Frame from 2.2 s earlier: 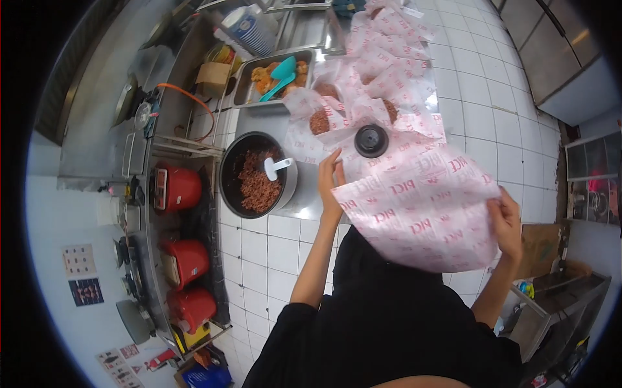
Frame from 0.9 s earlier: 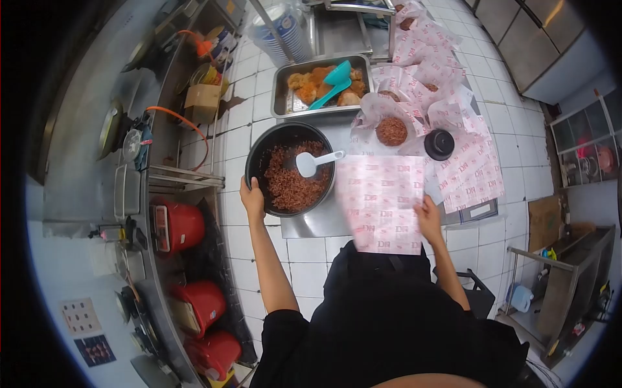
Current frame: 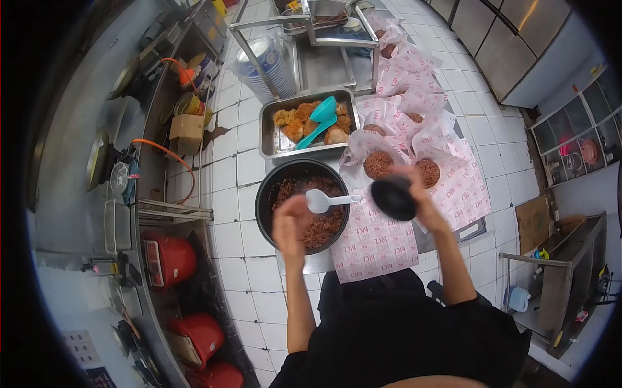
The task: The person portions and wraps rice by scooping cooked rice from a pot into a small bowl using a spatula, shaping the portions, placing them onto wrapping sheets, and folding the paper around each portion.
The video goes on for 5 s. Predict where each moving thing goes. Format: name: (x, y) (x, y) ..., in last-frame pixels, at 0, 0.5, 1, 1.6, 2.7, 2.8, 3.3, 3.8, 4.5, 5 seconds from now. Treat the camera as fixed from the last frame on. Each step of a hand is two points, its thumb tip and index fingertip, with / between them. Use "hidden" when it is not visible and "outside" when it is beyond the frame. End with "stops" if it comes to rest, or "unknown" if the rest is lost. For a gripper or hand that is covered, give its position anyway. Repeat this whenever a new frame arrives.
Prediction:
small black bowl: (394, 198) (250, 200) hidden hidden (308, 215) (306, 211) (269, 213) (267, 216) (271, 207) (262, 211)
white rice paddle: (328, 201) (318, 201) hidden hidden (312, 229) (310, 226) (295, 192) (319, 198) (298, 236) (302, 237)
left hand: (291, 216)/(297, 200) (237, 208)/(232, 179) (315, 190)/(314, 174) (320, 198)/(323, 187) (311, 222)/(313, 205) (308, 214)/(309, 202) (246, 200)/(257, 196) (238, 206)/(254, 198) (244, 196)/(259, 187) (235, 206)/(251, 194)
right hand: (409, 189)/(396, 170) (331, 203)/(320, 191) (322, 220)/(324, 221) (329, 208)/(328, 180) (315, 223)/(320, 202) (313, 218)/(318, 200) (305, 200)/(301, 196) (326, 223)/(322, 210) (311, 247)/(302, 236) (305, 239)/(302, 235)

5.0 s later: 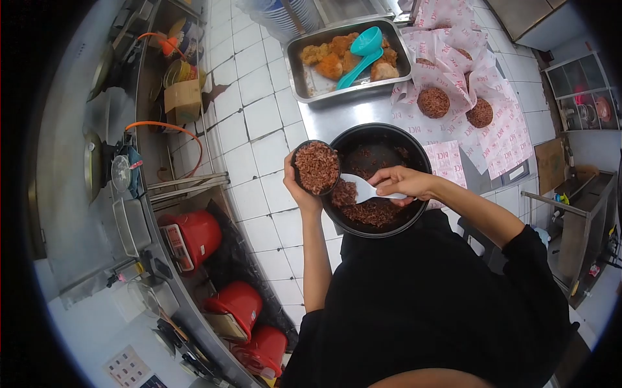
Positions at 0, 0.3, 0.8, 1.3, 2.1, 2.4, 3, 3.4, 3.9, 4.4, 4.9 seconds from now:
small black bowl: (316, 168) (316, 175) (374, 173) (360, 174) (363, 173) (360, 168) (361, 171) (355, 167) (354, 169) (332, 140) (313, 107)
white rice paddle: (369, 190) (398, 179) (395, 175) (401, 170) (372, 165) (370, 158) (371, 166) (368, 160) (366, 162) (376, 163) (373, 143)
pink-printed wrapping sheet: (443, 170) (443, 170) (443, 170) (443, 170) (443, 170) (443, 170) (443, 170) (443, 170) (443, 170) (443, 170) (425, 178)
round portion of red rice: (317, 166) (319, 175) (389, 170) (365, 176) (363, 187) (362, 182) hidden hidden hidden (336, 139) (319, 106)
left hand: (285, 168)/(301, 148) (286, 175)/(294, 159) (385, 182)/(365, 156) (341, 171)/(348, 149) (346, 155)/(365, 149) (344, 152)/(356, 145) (340, 151)/(362, 150) (334, 146)/(357, 144) (333, 149)/(357, 148) (310, 117)/(331, 113) (288, 93)/(329, 83)
right hand: (377, 193)/(369, 188) (417, 185)/(408, 177) (405, 200)/(406, 185) (433, 199)/(427, 176) (378, 166)/(388, 150) (373, 156)/(376, 142) (374, 171)/(371, 135) (371, 165)/(363, 126) (368, 168)/(361, 119) (398, 157)/(387, 138) (455, 173)/(464, 166)

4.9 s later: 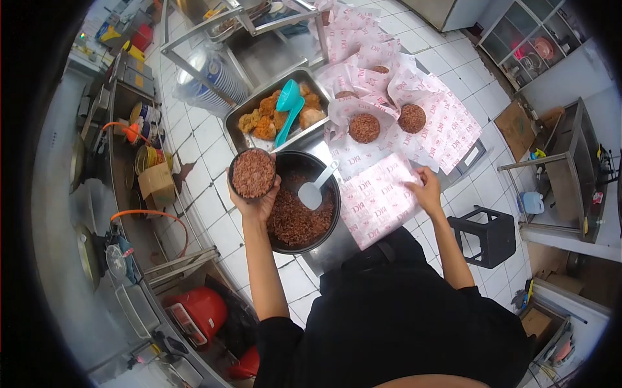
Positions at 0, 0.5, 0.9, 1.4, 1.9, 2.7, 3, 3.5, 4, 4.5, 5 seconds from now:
small black bowl: (252, 174) (377, 196) (388, 195) stops
pink-printed wrapping sheet: (379, 200) (390, 185) (388, 185) (392, 186) stops
round portion of red rice: (253, 173) (383, 194) hidden hidden hidden hidden hidden hidden hidden hidden hidden
left hand: (225, 169)/(255, 151) (351, 186)/(382, 176) (405, 197)/(397, 180) (393, 158)/(386, 152) (392, 156)/(386, 160) (394, 157)/(388, 158) (393, 161)/(386, 164) (387, 162)/(384, 165) (391, 166)/(385, 168) (380, 168)/(383, 173) (387, 166)/(384, 166)
right hand: (406, 184)/(412, 174) (407, 160)/(410, 162) (406, 162)/(406, 165) (403, 159)/(402, 155) (395, 168)/(396, 155) (403, 166)/(405, 162) (393, 171)/(401, 161) (401, 163)/(402, 133) (394, 177)/(393, 158) (400, 165)/(403, 137) (400, 177)/(396, 155)

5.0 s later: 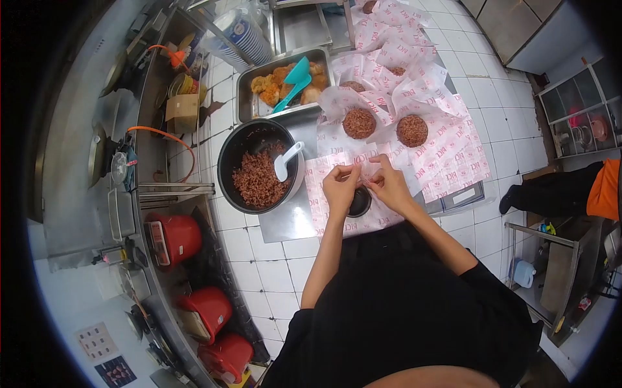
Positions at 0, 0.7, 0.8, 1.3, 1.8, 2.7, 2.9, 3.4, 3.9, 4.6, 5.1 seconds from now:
pink-printed wrapping sheet: (354, 192) (354, 193) (354, 192) (355, 192) (355, 193) (356, 192) (356, 192) (356, 193) (356, 191) (363, 191) (367, 193)
left hand: (357, 167)/(357, 167) (368, 171)/(363, 169) (366, 170)/(366, 171) (359, 168)/(363, 170) (361, 170)/(365, 173) (367, 170)/(363, 169) (367, 169)/(364, 169) (371, 170)/(367, 169) (364, 170)/(360, 170) (358, 146)/(354, 145) (354, 164)/(348, 153)
right hand: (367, 183)/(371, 160) (371, 183)/(375, 162) (373, 182)/(377, 160) (372, 181)/(377, 163) (372, 180)/(376, 160) (370, 181)/(381, 154) (369, 182)/(379, 154) (366, 183)/(377, 155) (371, 182)/(386, 143) (370, 194)/(368, 189) (406, 195)/(404, 191)

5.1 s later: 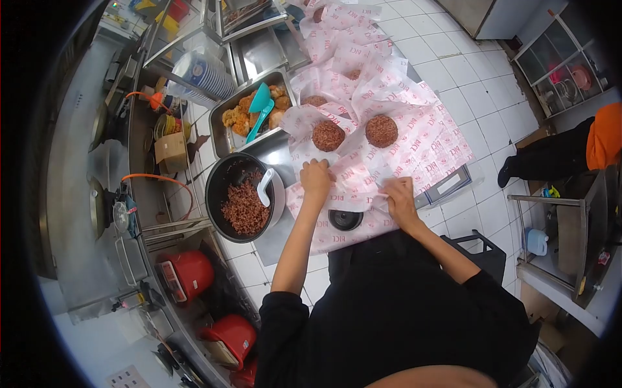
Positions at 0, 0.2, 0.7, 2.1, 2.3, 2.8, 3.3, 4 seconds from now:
small black bowl: (346, 215) (346, 215) (371, 171) (400, 173) (400, 173) (400, 173) (385, 170) (355, 171)
pink-printed wrapping sheet: (348, 202) (349, 203) (370, 163) (395, 195) (395, 195) (408, 196) (386, 185) (378, 170)
pink-printed wrapping sheet: (340, 228) (341, 226) (349, 210) (331, 188) (331, 188) (331, 188) (331, 188) (329, 205)
left hand: (331, 176)/(323, 167) (320, 182)/(313, 177) (305, 211)/(306, 207) (358, 170)/(354, 158) (363, 170)/(357, 157) (374, 161)/(366, 154) (355, 138)/(352, 137) (323, 221)/(307, 207)
right hand: (386, 196)/(384, 192) (391, 191)/(388, 188) (400, 136)/(395, 130) (423, 179)/(420, 174) (423, 179)/(420, 173) (445, 182)/(439, 178) (394, 159)/(390, 148) (377, 180)/(364, 145)

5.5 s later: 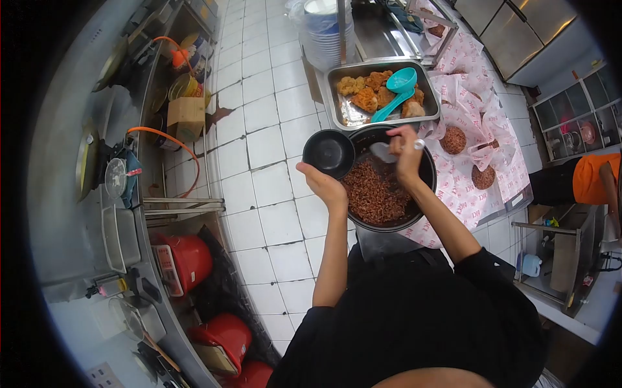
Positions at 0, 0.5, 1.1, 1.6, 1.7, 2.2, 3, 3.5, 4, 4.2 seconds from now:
small black bowl: (328, 155) (354, 153) (392, 200) hidden hidden hidden (409, 232) (424, 226) (434, 232) (426, 225)
white rice paddle: (391, 151) (394, 200) (425, 223) (419, 214) (419, 210) (408, 239) (419, 222) (435, 214) (400, 204) (396, 201)
left hand: (297, 166)/(315, 151) (317, 178)/(328, 157) (386, 211)/(390, 190) (384, 227)/(372, 217) (388, 230)/(378, 220) (391, 226)/(381, 218) (394, 224)/(388, 219) (373, 198)/(387, 197) (378, 205)/(385, 190) (370, 197)/(379, 187)
right hand: (404, 128)/(392, 132) (404, 193)/(396, 203) (426, 218)/(419, 225) (421, 220)/(417, 225) (431, 219)/(424, 225) (410, 241)/(409, 245) (426, 216)/(421, 222) (475, 167)/(452, 158) (409, 149)/(408, 142) (402, 149)/(400, 142)

